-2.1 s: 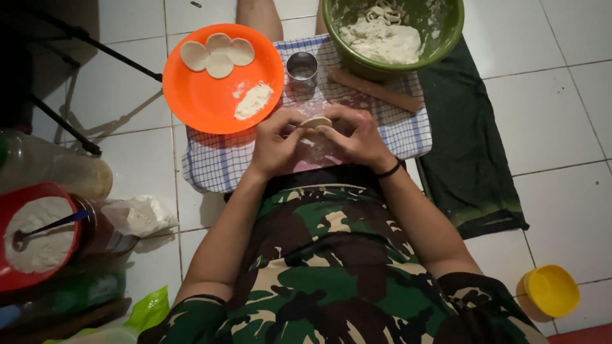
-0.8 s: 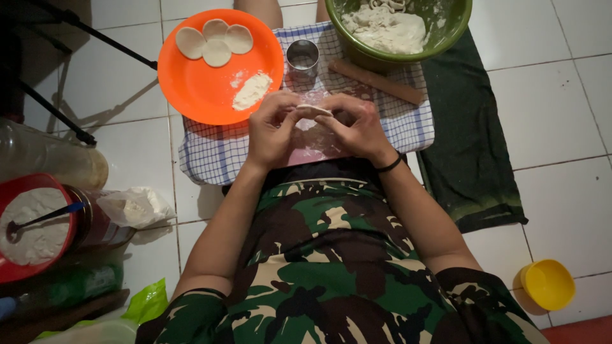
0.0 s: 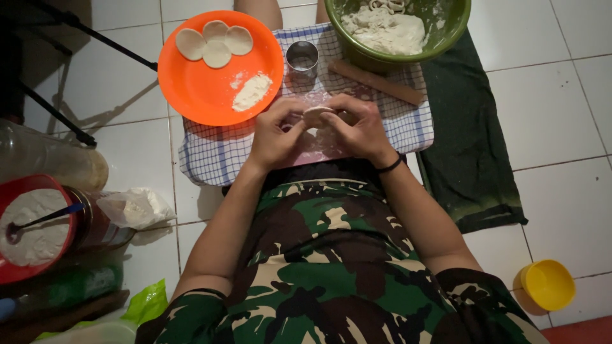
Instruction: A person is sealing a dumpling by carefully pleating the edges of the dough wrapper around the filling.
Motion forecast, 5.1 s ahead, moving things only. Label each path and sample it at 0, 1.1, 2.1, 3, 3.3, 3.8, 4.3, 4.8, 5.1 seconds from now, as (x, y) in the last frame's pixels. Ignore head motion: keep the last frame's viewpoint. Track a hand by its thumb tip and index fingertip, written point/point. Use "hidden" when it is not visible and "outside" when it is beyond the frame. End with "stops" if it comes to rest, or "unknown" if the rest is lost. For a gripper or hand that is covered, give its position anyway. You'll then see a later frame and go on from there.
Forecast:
left hand: (317, 120)/(311, 110) (312, 115)/(310, 108) (310, 114)/(311, 107) (312, 113)/(312, 107) (309, 111)/(307, 104) (313, 113)/(313, 101) (303, 107)/(305, 100) (314, 112)/(311, 103) (311, 114)/(308, 108)
right hand: (321, 116)/(321, 110) (318, 114)/(315, 100) (313, 118)/(312, 98) (317, 114)/(314, 105) (314, 118)/(315, 110) (315, 114)/(315, 111) (312, 120)/(313, 106) stops

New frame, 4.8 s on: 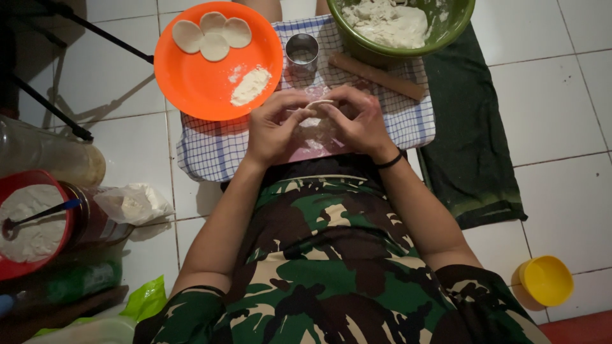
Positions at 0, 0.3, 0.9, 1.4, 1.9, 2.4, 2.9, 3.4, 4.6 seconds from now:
right hand: (320, 109)/(320, 102) (318, 111)/(318, 104) (320, 110)/(322, 93) (322, 112)/(320, 102) (313, 121)/(312, 102) (317, 117)/(316, 108) (320, 107)/(323, 96) (321, 107)/(321, 99) (325, 109)/(324, 102)

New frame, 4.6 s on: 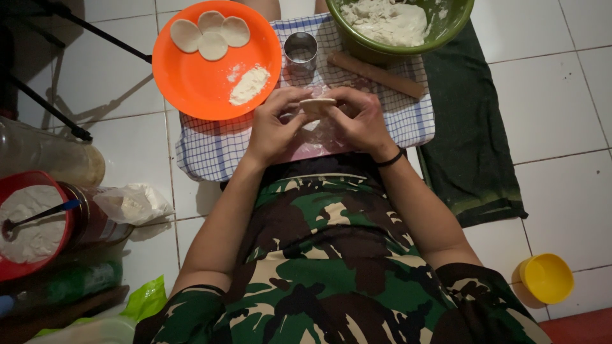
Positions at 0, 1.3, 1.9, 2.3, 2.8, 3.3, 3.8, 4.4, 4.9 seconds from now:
round white dough wrapper: (317, 105) (321, 104) (314, 109) (311, 109) (314, 107) (309, 111) (318, 100) (313, 116) (311, 116)
left hand: (318, 116)/(310, 92) (318, 119)/(313, 100) (311, 112)/(308, 107) (309, 108)/(306, 100) (314, 114)/(307, 99) (308, 110)/(306, 106) (307, 104)/(305, 90) (309, 104)/(308, 92) (307, 102)/(309, 95)
right hand: (323, 108)/(322, 101) (323, 106)/(322, 98) (315, 115)/(313, 107) (318, 115)/(317, 107) (323, 110)/(320, 102) (315, 121)/(312, 107) (325, 102)/(326, 92) (316, 111)/(316, 103) (317, 107)/(316, 101)

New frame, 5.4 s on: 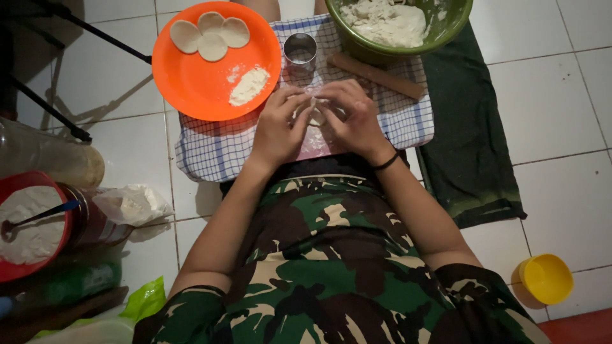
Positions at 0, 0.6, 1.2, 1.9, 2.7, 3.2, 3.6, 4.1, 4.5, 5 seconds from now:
round white dough wrapper: (316, 114) (317, 108) (318, 108) (306, 104) (314, 106) (312, 111) (313, 104) (312, 110) (319, 108) (319, 112)
left hand: (313, 109)/(312, 97) (323, 116)/(319, 111) (326, 122)/(319, 117) (292, 95)/(298, 92) (321, 116)/(316, 112) (324, 122)/(315, 108) (321, 113)/(317, 112) (304, 105)/(310, 106) (314, 115)/(312, 107) (307, 122)/(311, 119)
right hand: (317, 104)/(316, 97) (325, 97)/(324, 93) (327, 95)/(325, 91) (319, 101)/(318, 84) (321, 99)/(320, 89) (323, 98)/(322, 91) (324, 100)/(321, 91) (318, 118)/(311, 97) (326, 108)/(327, 100) (323, 112)/(323, 106)

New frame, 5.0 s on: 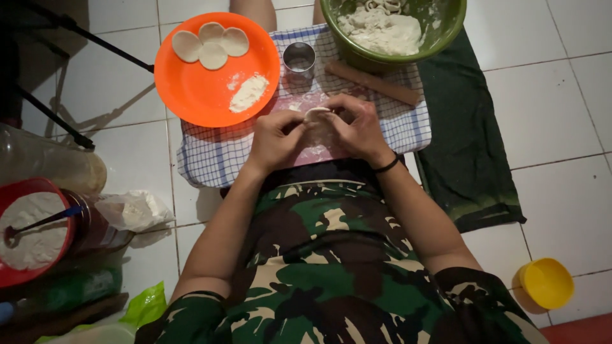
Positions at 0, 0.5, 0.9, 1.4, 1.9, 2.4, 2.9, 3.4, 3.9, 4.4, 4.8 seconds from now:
round white dough wrapper: (317, 116) (310, 110) (311, 112) (311, 115) (317, 106) (308, 110) (308, 111) (300, 107) (302, 112) (302, 112) (306, 105)
left hand: (305, 125)/(309, 122) (307, 116)/(308, 111) (305, 117)/(308, 111) (310, 120)/(306, 120) (310, 114)/(314, 109) (307, 112)/(308, 106) (311, 115)/(308, 111) (301, 107)/(302, 102) (315, 116)/(308, 103) (308, 111)/(305, 103) (301, 103)/(300, 97)
right hand: (320, 116)/(320, 110) (317, 122)/(318, 102) (322, 114)/(322, 102) (319, 118)/(322, 112) (322, 115)/(323, 85) (315, 113)/(314, 91) (318, 112)/(321, 101) (308, 118)/(308, 101) (318, 111)/(308, 107) (317, 114)/(309, 109) (315, 107)/(317, 97)

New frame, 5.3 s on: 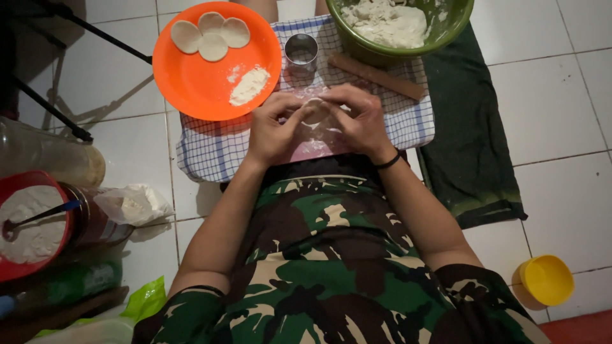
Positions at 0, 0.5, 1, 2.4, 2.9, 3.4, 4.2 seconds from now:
left hand: (310, 108)/(307, 103) (305, 103)/(304, 95) (310, 110)/(305, 89) (307, 109)/(306, 99) (321, 118)/(318, 102) (310, 111)/(310, 106) (313, 106)/(310, 100)

